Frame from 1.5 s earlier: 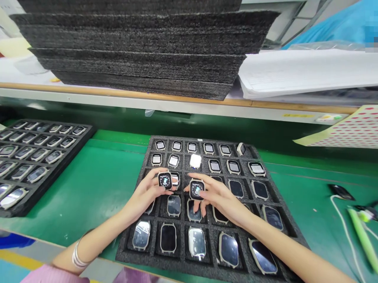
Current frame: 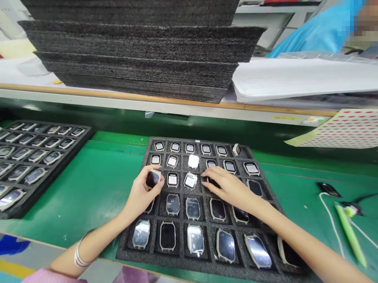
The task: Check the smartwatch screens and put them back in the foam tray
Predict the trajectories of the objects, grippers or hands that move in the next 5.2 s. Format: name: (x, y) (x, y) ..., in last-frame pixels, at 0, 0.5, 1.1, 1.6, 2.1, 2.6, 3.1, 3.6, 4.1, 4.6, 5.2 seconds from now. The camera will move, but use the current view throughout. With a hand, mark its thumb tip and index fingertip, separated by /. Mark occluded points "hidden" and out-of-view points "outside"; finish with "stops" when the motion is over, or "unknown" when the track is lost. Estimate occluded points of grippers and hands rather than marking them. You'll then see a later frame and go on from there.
silver smartwatch: (154, 178) (156, 181) (155, 180) (155, 182) (161, 188) (158, 187) (159, 186) (155, 185) (156, 185) (167, 183) (168, 186)
silver smartwatch: (212, 180) (211, 181) (211, 179) (209, 193) (203, 194) (204, 193) (204, 193) (205, 193) (206, 193) (204, 190) (205, 195)
left hand: (164, 180)/(161, 167) (164, 184)/(163, 169) (163, 182)/(161, 168) (166, 183)/(163, 171) (170, 191)/(171, 178) (168, 188)/(168, 176) (167, 188)/(167, 175) (164, 185)/(166, 176) (165, 185)/(165, 175) (168, 188)/(170, 173) (169, 188)/(171, 177)
right hand: (208, 181)/(204, 179) (207, 184)/(208, 177) (220, 178)/(207, 164) (215, 191)/(200, 179) (208, 194)/(196, 180) (208, 193)/(197, 179) (209, 192)/(196, 176) (209, 193)/(197, 178) (212, 193)/(199, 179) (206, 189)/(196, 174) (203, 194)/(195, 178)

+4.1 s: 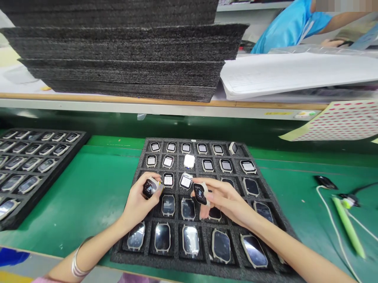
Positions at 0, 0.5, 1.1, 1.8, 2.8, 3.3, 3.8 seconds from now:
silver smartwatch: (151, 187) (162, 184) (162, 188) (157, 186) (146, 174) (151, 188) hidden
silver smartwatch: (200, 193) (198, 189) (199, 194) (198, 194) (201, 181) (208, 190) (208, 190)
silver smartwatch: (251, 186) (251, 186) (251, 186) (251, 186) (251, 186) (251, 186) (258, 206)
left hand: (160, 187)/(159, 176) (163, 190)/(164, 174) (163, 190)/(166, 178) (163, 185)/(163, 176) (151, 179)/(152, 163) (149, 192)/(152, 175) unknown
right hand: (205, 193)/(192, 179) (200, 189)/(191, 174) (197, 193)/(190, 178) (196, 206)/(191, 175) (202, 187)/(198, 171) (244, 184)/(239, 178) (260, 201)/(256, 203)

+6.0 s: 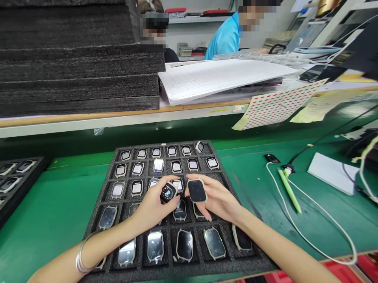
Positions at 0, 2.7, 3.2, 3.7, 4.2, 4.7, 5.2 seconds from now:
silver smartwatch: (168, 193) (168, 178) (166, 191) (166, 193) (168, 192) (171, 195) (177, 194)
silver smartwatch: (197, 190) hidden (190, 189) (192, 190) (194, 190) (220, 182) (219, 184)
left hand: (176, 195)/(180, 179) (173, 190)/(171, 165) (167, 194)/(172, 177) (169, 197)/(172, 179) (169, 197)/(172, 178) (177, 197)/(177, 184) (184, 200)/(184, 180)

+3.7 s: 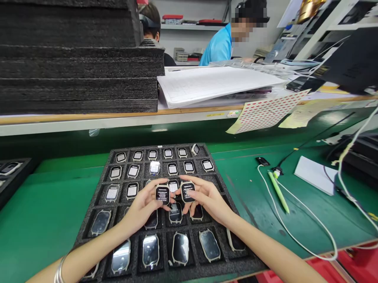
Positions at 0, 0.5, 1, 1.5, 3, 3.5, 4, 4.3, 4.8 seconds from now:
silver smartwatch: (162, 195) (164, 194) (167, 197) (172, 195) (186, 178) stops
silver smartwatch: (188, 192) (190, 191) (214, 183) (213, 185) (204, 175) stops
silver smartwatch: hidden hidden (219, 208) (219, 208) (208, 200) (219, 184) (199, 174) (193, 187) (187, 190)
silver smartwatch: (197, 211) (197, 211) (197, 211) (197, 211) (197, 211) (198, 208) (178, 201) (170, 197) (165, 195)
left hand: (165, 199)/(168, 181) (166, 199)/(169, 180) (173, 199)/(174, 186) (181, 202)/(180, 182) (194, 191)/(188, 185) (193, 199)/(192, 194) (178, 186)/(178, 180) (179, 197)/(177, 183) (171, 201)/(174, 185)
right hand: (187, 190)/(180, 175) (190, 201)/(183, 174) (212, 190)/(209, 174) (221, 201)/(217, 185) (208, 200)/(207, 189) (219, 180)/(216, 179) (205, 172)/(196, 161) (197, 181)/(187, 175) (194, 186)/(183, 177)

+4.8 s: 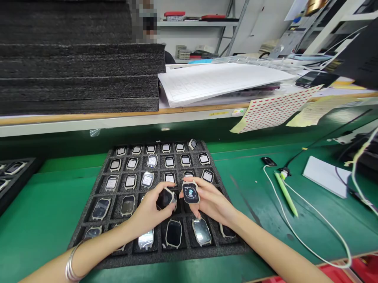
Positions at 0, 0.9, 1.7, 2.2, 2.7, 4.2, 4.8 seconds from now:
silver smartwatch: (190, 193) (189, 194) (188, 194) (189, 194) (190, 191) (216, 196) (217, 193)
silver smartwatch: (166, 198) (164, 200) (163, 199) (161, 196) (167, 191) (172, 195) (184, 192)
left hand: (173, 203)/(176, 186) (169, 204)/(175, 191) (168, 202)/(174, 190) (167, 199)/(171, 185) (169, 196)/(171, 177) (178, 192)/(177, 184) (191, 205)/(187, 181)
right hand: (197, 188)/(185, 179) (194, 194)/(183, 181) (193, 194)/(182, 181) (193, 194)/(183, 182) (192, 189)/(184, 174) (215, 202)/(210, 187) (209, 274)/(213, 270)

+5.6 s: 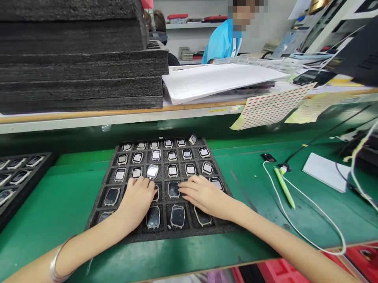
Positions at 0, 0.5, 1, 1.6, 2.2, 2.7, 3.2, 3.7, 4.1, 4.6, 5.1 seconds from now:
silver smartwatch: (154, 193) (150, 189) (148, 177) (151, 180) (151, 181) (154, 186) (154, 187) (154, 184) (151, 184) (150, 182) (153, 178)
silver smartwatch: (174, 189) (170, 189) (173, 174) (174, 177) (172, 178) (182, 182) (185, 185) (180, 181) (177, 180) (175, 179) (175, 178)
left hand: (156, 188)/(153, 192) (158, 189)/(156, 191) (155, 171)/(160, 170) (161, 185)/(163, 174) (159, 185)/(161, 173) (164, 189)/(164, 180) (164, 186)/(164, 177) (162, 187)/(165, 175) (160, 187)/(165, 174) (158, 185)/(159, 170) (161, 184)/(161, 176)
right hand: (185, 196)/(178, 192) (170, 192)/(172, 190) (175, 170)/(171, 163) (182, 178)/(172, 167) (181, 178)/(171, 169) (185, 183)/(174, 173) (187, 186)/(175, 175) (184, 181)/(173, 171) (182, 180)/(172, 170) (181, 177)/(171, 169) (180, 175)/(172, 168)

